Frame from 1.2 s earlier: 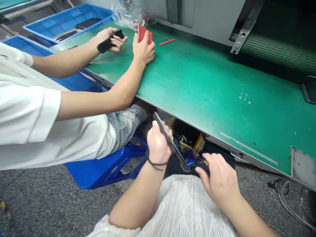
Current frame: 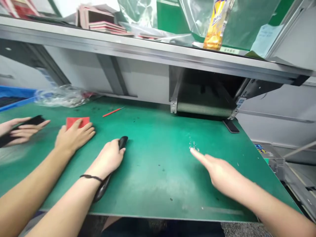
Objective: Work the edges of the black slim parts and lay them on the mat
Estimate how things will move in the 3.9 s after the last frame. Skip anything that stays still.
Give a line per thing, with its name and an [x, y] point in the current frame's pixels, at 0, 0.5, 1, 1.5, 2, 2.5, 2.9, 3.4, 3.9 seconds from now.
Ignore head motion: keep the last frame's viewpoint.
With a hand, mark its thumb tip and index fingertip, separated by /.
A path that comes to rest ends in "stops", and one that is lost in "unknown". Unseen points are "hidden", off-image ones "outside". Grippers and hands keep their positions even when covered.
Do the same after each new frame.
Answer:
glossy black slim plastic part: hidden hidden [208, 92] outside outside outside outside outside outside
yellow utility knife: hidden hidden [213, 91] outside outside outside outside outside [215, 214]
right hand: [213, 168]/[193, 151] [200, 92]/[204, 92] [208, 94]/[210, 95] outside/[208, 236] outside outside outside outside outside

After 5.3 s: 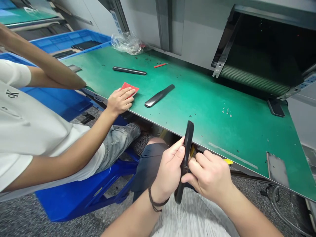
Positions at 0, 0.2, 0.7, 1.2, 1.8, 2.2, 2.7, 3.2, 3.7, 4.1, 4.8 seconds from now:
glossy black slim plastic part: [185, 162] [185, 160] [178, 150] [166, 146] [165, 153] [179, 178] [182, 183] [183, 178] [181, 170] [182, 182] [183, 183]
yellow utility knife: [226, 162] [225, 163] [218, 169] [195, 166] [192, 183] [194, 179] [208, 174] [222, 169] [195, 165] [207, 165] [230, 164]
left hand: [186, 144]/[192, 135] [185, 141]/[190, 133] [177, 132]/[182, 131] [161, 131]/[165, 130] [158, 138]/[158, 135] [177, 165]/[179, 177] [184, 168]/[181, 181] [180, 161]/[182, 176] [181, 153]/[184, 167] [188, 162]/[189, 176] [187, 159]/[190, 172]
right hand: [181, 179]/[194, 171] [182, 179]/[194, 172] [175, 199]/[190, 184] [192, 171]/[192, 163] [178, 181]/[177, 179] [189, 182]/[185, 177] [177, 204]/[190, 187] [181, 192]/[193, 183] [196, 170]/[195, 171] [192, 179]/[198, 166] [189, 173]/[198, 170]

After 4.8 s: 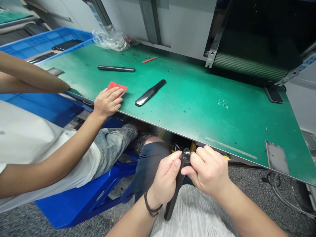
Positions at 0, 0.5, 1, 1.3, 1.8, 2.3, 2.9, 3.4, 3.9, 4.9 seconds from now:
glossy black slim plastic part: [178, 183] [184, 171] [180, 178] [178, 183] [174, 178] [171, 171] [161, 160] [161, 156] [161, 153] [183, 177]
yellow utility knife: [226, 158] [228, 158] [230, 158] [229, 159] [216, 166] [211, 171] [210, 175] [210, 170] [190, 165] [210, 165]
left hand: [180, 157]/[185, 170] [181, 170]/[184, 179] [181, 161]/[186, 172] [180, 156]/[186, 167] [173, 144]/[179, 158] [166, 139]/[173, 148] [152, 128]/[160, 137] [145, 134]/[152, 138] [144, 138]/[151, 140] [181, 168]/[178, 174]
right hand: [182, 172]/[194, 167] [181, 180]/[196, 171] [183, 171]/[196, 168] [181, 173]/[195, 166] [174, 183]/[185, 175] [169, 188]/[182, 183] [164, 202]/[182, 191] [173, 187]/[187, 186] [183, 173]/[184, 151] [186, 197]/[193, 181]

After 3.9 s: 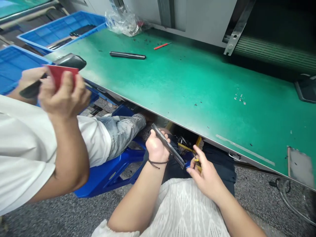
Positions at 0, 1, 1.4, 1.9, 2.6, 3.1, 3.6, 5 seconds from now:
glossy black slim plastic part: [168, 146] [190, 176] [187, 173] [185, 167] [186, 174] [185, 168] [188, 166] [193, 168]
yellow utility knife: [197, 161] [221, 166] [237, 169] hidden hidden [231, 166] [239, 164] [215, 161]
left hand: [153, 130]/[159, 132] [189, 166]/[185, 171] [184, 161]/[181, 169] [181, 154]/[180, 168] [181, 163]/[181, 171] [182, 155]/[181, 168] [187, 152]/[179, 168] [199, 173]/[194, 172]
right hand: [189, 168]/[192, 146] [193, 198]/[200, 180] [186, 190]/[204, 184] [199, 177]/[201, 183] [185, 193]/[200, 186] [194, 184]/[203, 190] [187, 182]/[204, 174] [199, 170]/[209, 171]

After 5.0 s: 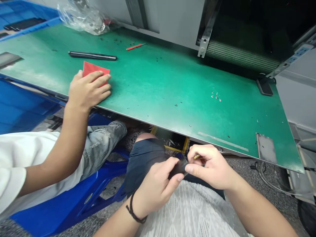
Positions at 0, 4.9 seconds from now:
glossy black slim plastic part: [177, 168] [142, 87]
yellow utility knife: [197, 157] [241, 121]
left hand: [183, 172]/[179, 172] [178, 150]/[184, 143]
right hand: [181, 169]/[192, 168] [182, 151]/[199, 135]

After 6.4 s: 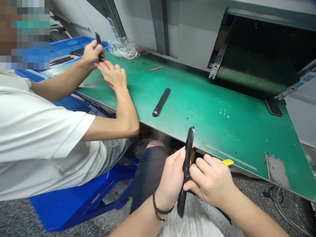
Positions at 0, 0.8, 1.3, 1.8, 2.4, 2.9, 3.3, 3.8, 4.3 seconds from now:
glossy black slim plastic part: [186, 172] [175, 157] [163, 150] [167, 156] [180, 186] [183, 191] [182, 187] [184, 183] [192, 182]
yellow utility knife: [226, 163] [218, 173] [194, 169] [189, 189] [192, 189] [218, 173] [220, 169] hidden hidden
left hand: [187, 147]/[195, 147] [170, 136]/[180, 134] [153, 134]/[163, 130] [159, 139]/[165, 138] [179, 172]/[181, 185] [182, 181]/[180, 190] [179, 174]/[182, 189] [186, 169]/[189, 181] [192, 182]/[194, 188]
right hand: [183, 186]/[195, 176] [173, 210]/[188, 191] [190, 175]/[190, 167] [181, 193]/[180, 186] [192, 192]/[186, 191] [178, 212]/[192, 195] [179, 207]/[193, 193] [199, 177]/[198, 178] [192, 197]/[202, 181]

